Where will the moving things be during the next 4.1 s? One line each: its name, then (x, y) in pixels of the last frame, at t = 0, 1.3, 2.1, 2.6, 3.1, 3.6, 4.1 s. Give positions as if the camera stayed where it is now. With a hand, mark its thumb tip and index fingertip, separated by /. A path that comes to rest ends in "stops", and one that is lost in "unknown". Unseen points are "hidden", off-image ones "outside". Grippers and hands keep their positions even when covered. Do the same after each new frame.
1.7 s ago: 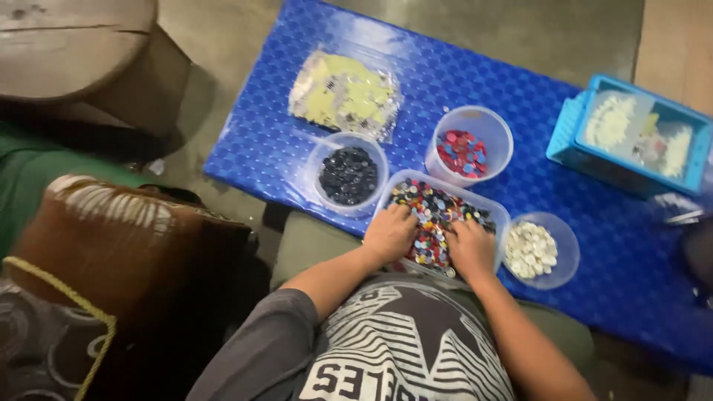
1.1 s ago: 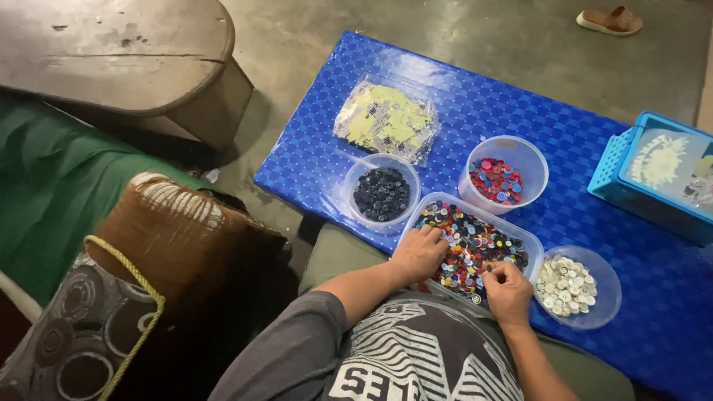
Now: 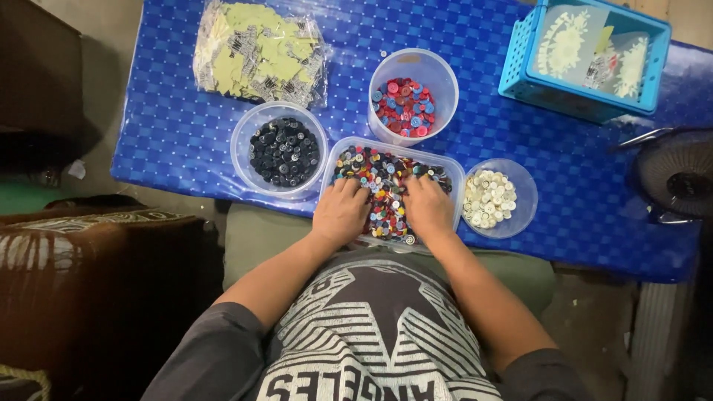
small black button: hidden (406, 201) (420, 201) (420, 196) hidden hidden hidden
left hand: (368, 205)/(364, 195) (405, 208)/(404, 199) (375, 198)/(371, 196) stops
right hand: (406, 198)/(408, 187) (409, 206)/(407, 196) (426, 197)/(418, 193) (424, 195)/(421, 189) (357, 155)/(368, 126) (405, 213)/(399, 208) (423, 208)/(414, 192)

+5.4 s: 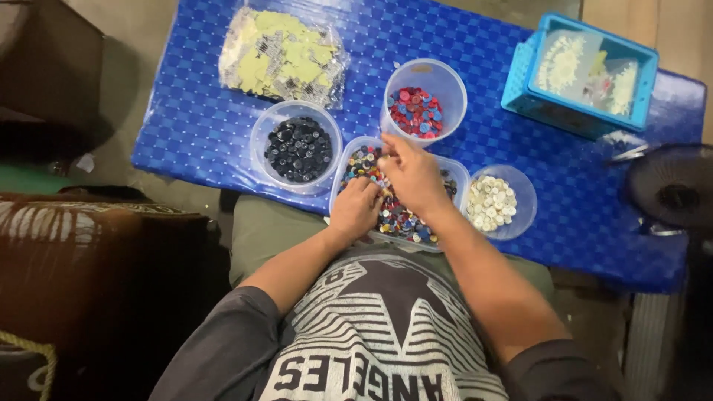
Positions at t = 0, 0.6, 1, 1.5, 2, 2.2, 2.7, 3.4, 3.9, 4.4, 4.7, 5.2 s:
left hand: (381, 198)/(376, 194) (408, 207)/(411, 201) (395, 184)/(397, 177) (387, 171)/(396, 172) (386, 190)/(388, 177) (396, 184)/(399, 184) (384, 209)/(385, 192) (379, 205)/(380, 191) (388, 199)/(384, 202) (382, 181)/(381, 184) (389, 174)/(386, 184) (418, 121)/(409, 138)
right hand: (382, 160)/(382, 137) (423, 211)/(424, 201) (424, 211)/(426, 200) (423, 211)/(425, 201) (418, 208)/(418, 201) (394, 207)/(399, 201) (426, 183)/(431, 186) (410, 208)/(412, 197) (418, 206)/(419, 197) stops

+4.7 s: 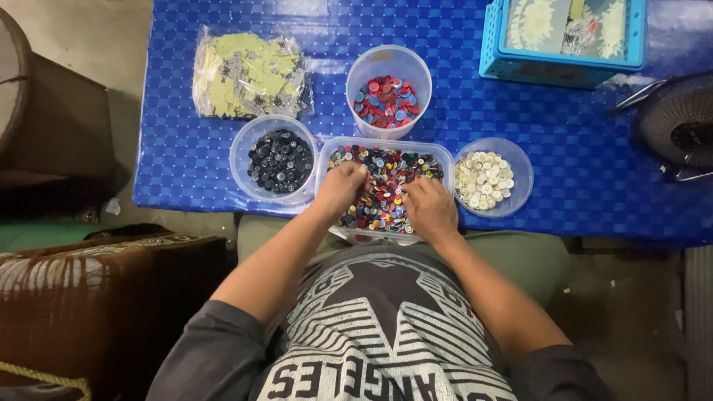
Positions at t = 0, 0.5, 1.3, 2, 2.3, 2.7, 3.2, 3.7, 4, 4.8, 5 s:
left hand: (368, 172)/(369, 182) (378, 115)/(377, 132) (359, 197)/(359, 190) (361, 196)/(361, 191) (384, 191)/(386, 185) (390, 199)/(392, 190) (376, 197)/(380, 190) (283, 156)/(283, 145) (336, 175)/(337, 170) (373, 193)/(371, 193) (371, 193)/(365, 191)
right hand: (402, 198)/(404, 190) (402, 196)/(405, 188) (393, 200)/(396, 197) (406, 191)/(404, 186) (400, 192)/(395, 188) (397, 196)/(395, 191) (399, 187)/(397, 185) (419, 150)/(416, 141) (397, 199)/(392, 190) (392, 193)/(396, 192) (400, 192)/(397, 187)

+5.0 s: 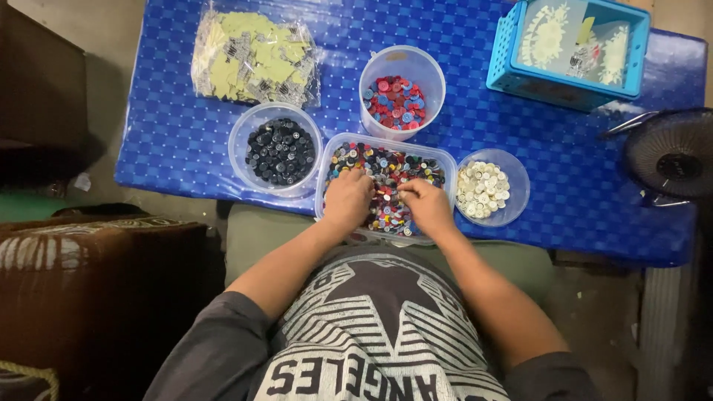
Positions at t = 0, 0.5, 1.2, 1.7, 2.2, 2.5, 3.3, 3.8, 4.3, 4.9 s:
left hand: (371, 192)/(366, 190) (375, 186)/(373, 190) (374, 185)/(374, 192) (368, 184)/(367, 193) (367, 184)/(367, 190) (371, 186)/(369, 193) (360, 186)/(361, 194) (385, 205)/(383, 214) (403, 116)/(397, 115) (361, 201)/(360, 196)
right hand: (401, 194)/(398, 189) (410, 193)/(407, 188) (415, 190)/(411, 187) (433, 101)/(431, 100) (481, 153)/(479, 152) (504, 164)/(493, 166) (397, 182)/(395, 172) (389, 204)/(387, 200) (491, 178)/(494, 176) (390, 203)/(392, 203)

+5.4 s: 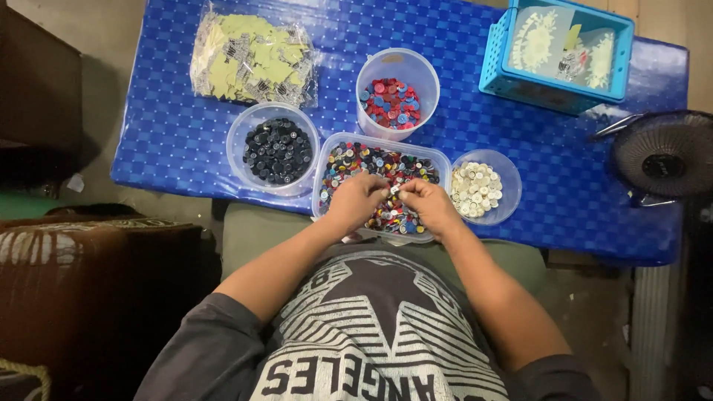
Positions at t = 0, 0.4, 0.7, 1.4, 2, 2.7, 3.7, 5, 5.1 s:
small white button: (394, 189) (388, 189) (448, 174) hidden hidden hidden hidden hidden hidden
left hand: (388, 191)/(386, 189) (384, 190)/(381, 192) (441, 181)/(446, 171) (389, 190)/(384, 195) (289, 152)/(284, 149) (358, 197)/(351, 185) (371, 187)/(373, 182) (368, 187)/(370, 181) (363, 190)/(367, 186)
right hand: (400, 194)/(397, 189) (401, 200)/(397, 196) (394, 204)/(391, 200) (392, 196)/(389, 191) (407, 188)/(402, 185) (399, 202)/(402, 183) (417, 186)/(410, 184) (408, 194)/(403, 178) (405, 190)/(396, 181)

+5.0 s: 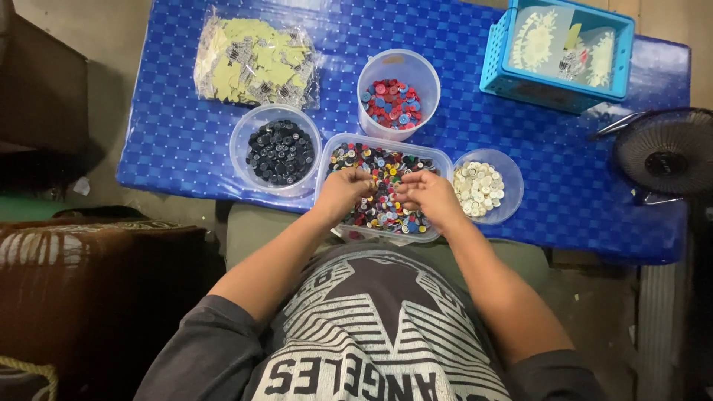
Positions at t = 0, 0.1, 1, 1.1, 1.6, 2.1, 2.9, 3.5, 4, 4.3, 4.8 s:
left hand: (369, 186)/(372, 180) (364, 189)/(369, 186) (356, 171)/(352, 175) (356, 174)/(353, 176) (362, 181)/(357, 183) (358, 162)/(365, 170) (358, 192)/(359, 183) (358, 196)/(358, 186) (393, 197)/(387, 187) (393, 187)/(388, 194) (403, 98)/(401, 84)
right hand: (409, 193)/(404, 178) (407, 190)/(397, 181) (401, 207)/(399, 196) (400, 207)/(399, 196) (399, 206)/(400, 198) (400, 207)/(399, 197) (379, 186)/(374, 167) (406, 195)/(403, 190) (405, 197)/(400, 193) (401, 196)/(395, 192) (412, 195)/(402, 186)

